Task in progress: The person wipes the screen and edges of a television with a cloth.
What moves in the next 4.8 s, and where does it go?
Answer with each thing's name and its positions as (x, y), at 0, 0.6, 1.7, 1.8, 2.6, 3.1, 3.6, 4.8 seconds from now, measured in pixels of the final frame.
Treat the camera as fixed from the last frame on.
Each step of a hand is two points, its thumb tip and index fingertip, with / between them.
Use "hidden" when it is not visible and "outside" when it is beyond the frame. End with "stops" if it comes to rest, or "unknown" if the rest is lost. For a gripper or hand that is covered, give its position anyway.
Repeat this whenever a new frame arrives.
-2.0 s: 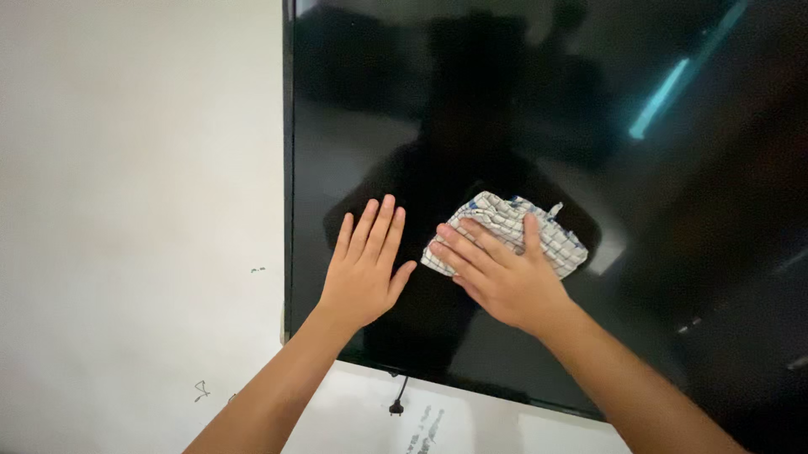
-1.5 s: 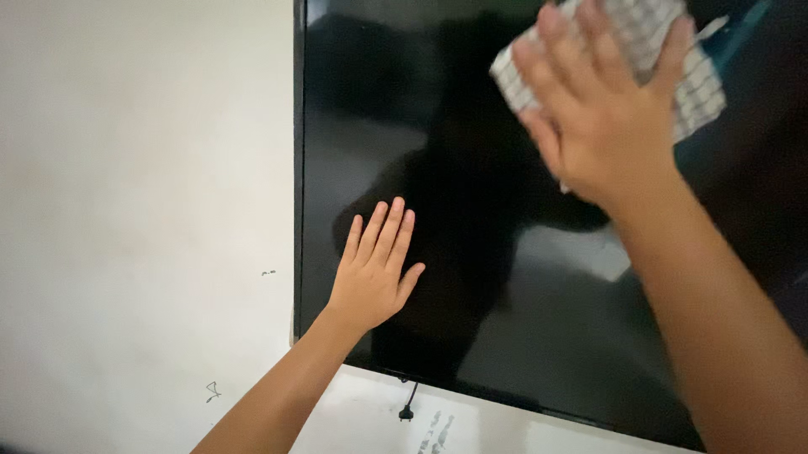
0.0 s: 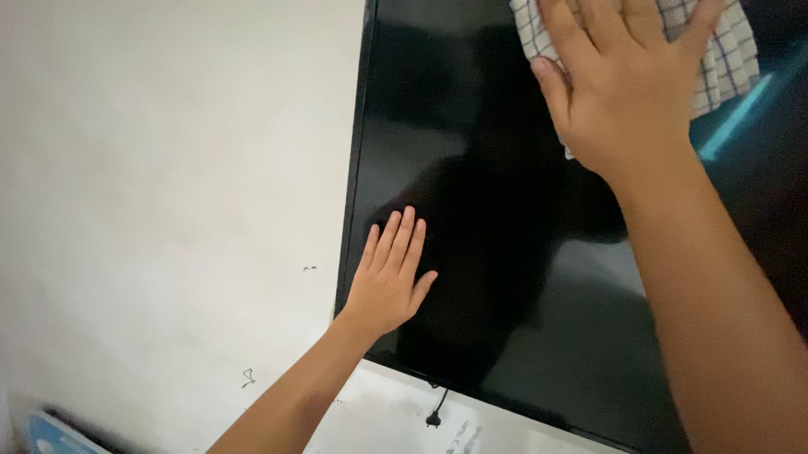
white checkered cloth: (635, 44) (503, 204) (510, 207) (507, 185) (508, 202) (528, 227) (524, 210) (588, 293)
left hand: (434, 272)/(419, 221) (436, 281)/(406, 225) (433, 284)/(405, 227) (433, 284)/(405, 227) (431, 284)/(402, 226) (434, 285)/(406, 228) (435, 287)/(408, 229) (414, 287)/(400, 236)
right hand: (554, 68)/outside (452, 237)/(434, 197) (454, 238)/(437, 201) (450, 217)/(434, 178) (451, 229)/(437, 191) (473, 254)/(458, 216) (466, 240)/(453, 201) (523, 308)/(525, 269)

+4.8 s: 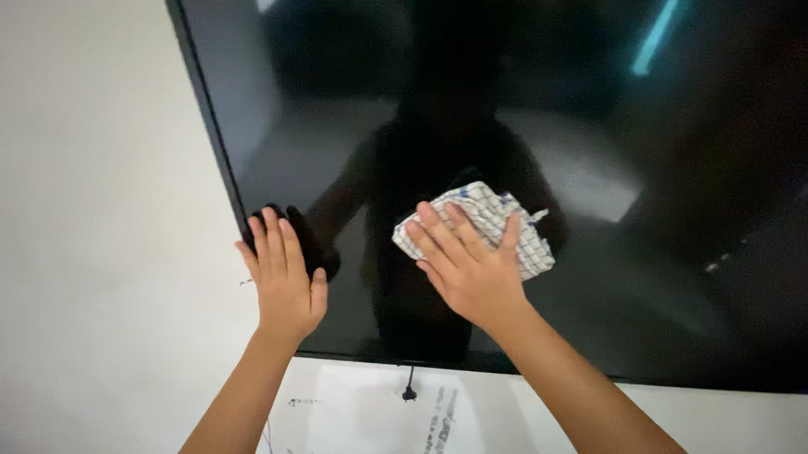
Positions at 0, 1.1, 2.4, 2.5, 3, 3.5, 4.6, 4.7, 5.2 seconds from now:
white checkered cloth: (475, 235) (671, 218) (551, 194) (572, 192) (675, 187) (595, 227) (541, 226) (541, 218) (705, 124)
left hand: (318, 268)/(285, 221) (455, 271)/(441, 224) (483, 271)/(469, 224) (483, 269)/(468, 222) (484, 257)/(466, 208) (463, 252)/(443, 205) (444, 246)/(424, 198) (445, 246)/(425, 200) (471, 256)/(453, 210)
right hand: (421, 263)/(411, 226) (609, 214)/(650, 167) (491, 215)/(499, 169) (511, 210)/(522, 162) (606, 187)/(647, 133) (534, 244)/(543, 202) (486, 262)/(471, 222) (487, 254)/(470, 215) (631, 111)/(686, 48)

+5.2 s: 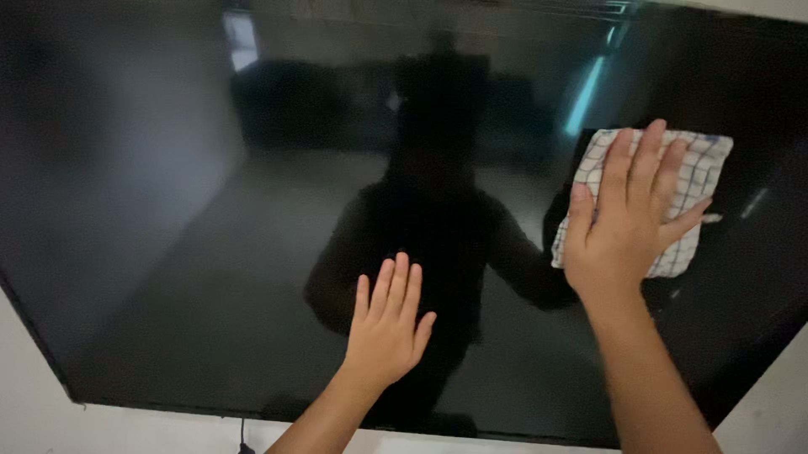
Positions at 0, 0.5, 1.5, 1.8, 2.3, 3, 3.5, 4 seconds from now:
white checkered cloth: (641, 202) (500, 194) (565, 191) (636, 184) (624, 221) (705, 261) (575, 264) (754, 218)
left hand: (430, 315)/(413, 267) (435, 305)/(416, 260) (446, 268)/(424, 216) (442, 268)/(417, 217) (444, 267)/(420, 217) (446, 273)/(422, 221) stops
right hand: (579, 185)/(622, 136) (437, 215)/(440, 164) (499, 202)/(520, 144) (570, 193)/(599, 132) (560, 213)/(596, 163) (659, 239)/(714, 204) (519, 271)/(533, 228) (691, 204)/(748, 156)

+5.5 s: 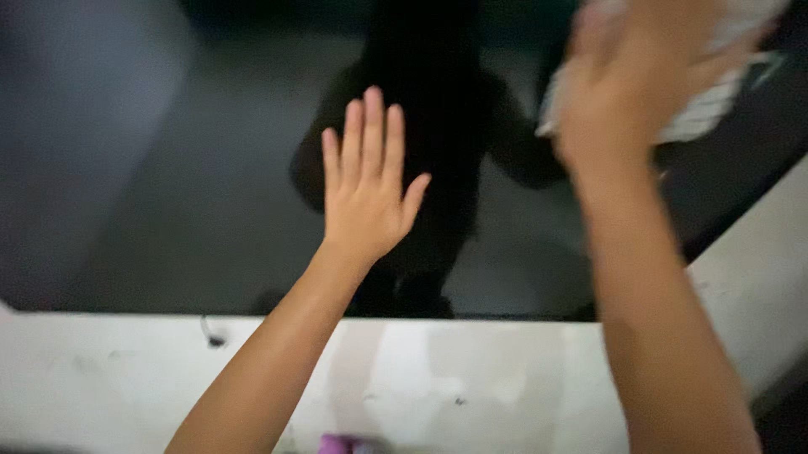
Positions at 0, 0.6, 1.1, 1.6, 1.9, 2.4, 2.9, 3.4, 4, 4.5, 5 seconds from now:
white checkered cloth: (656, 61) (790, 33) (755, 23) (720, 12) outside outside outside (712, 22) outside outside outside
right hand: (602, 26)/outside (750, 3)/outside unknown

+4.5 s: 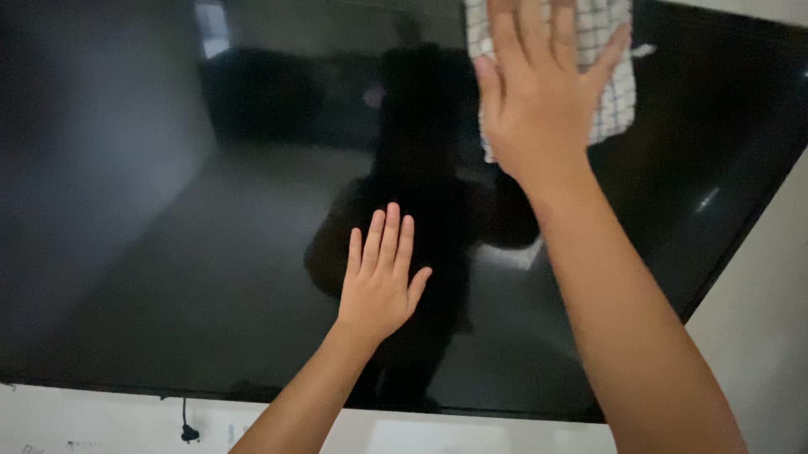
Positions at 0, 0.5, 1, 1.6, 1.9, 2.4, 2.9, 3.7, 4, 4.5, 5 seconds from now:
white checkered cloth: (552, 69) (597, 87) (407, 55) (628, 79) (732, 101) (757, 131) (672, 226) (728, 135) (664, 229) (649, 242) (676, 208)
left hand: (428, 269)/(408, 218) (427, 268)/(406, 218) (420, 272)/(399, 220) (419, 274)/(396, 222) (411, 278)/(387, 226) (390, 277)/(362, 223) (451, 303)/(432, 250) (449, 296)/(431, 246) (443, 297)/(425, 247) stops
right hand: (487, 61)/(503, 7) (533, 68)/(569, 5) (339, 36)/outside (568, 63)/(598, 0) (683, 74)/(734, 14) (716, 101)/(780, 48) (623, 207)/(667, 163) (663, 118)/(723, 59) (616, 212)/(668, 165) (605, 223)/(652, 179) (621, 195)/(676, 145)

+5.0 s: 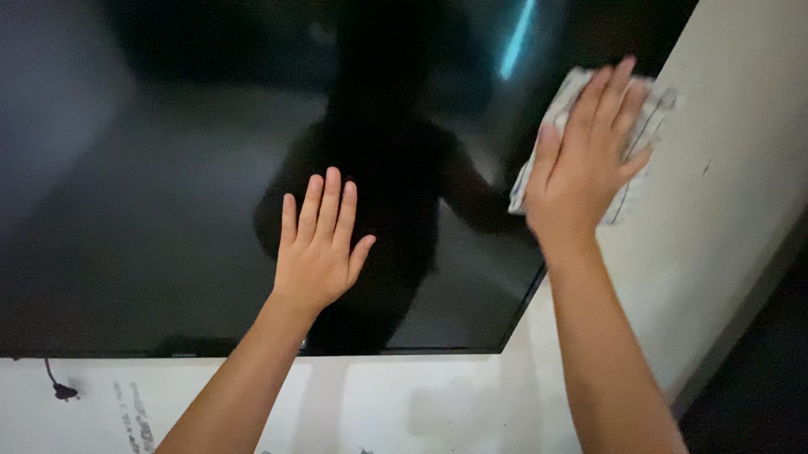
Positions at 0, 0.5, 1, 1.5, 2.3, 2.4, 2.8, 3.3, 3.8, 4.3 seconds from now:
white checkered cloth: (592, 145) (530, 255) (591, 151) (534, 257) (555, 186) (538, 217) (536, 209) (553, 178) (505, 244) (554, 139)
right hand: (545, 131)/(599, 81) (500, 243)/(535, 209) (548, 136)/(602, 90) (501, 246)/(540, 211) (514, 168)/(550, 125) (499, 202)/(529, 162) (500, 191)/(528, 151) (507, 167)/(534, 120) (458, 241)/(464, 220) (492, 134)/(500, 97)

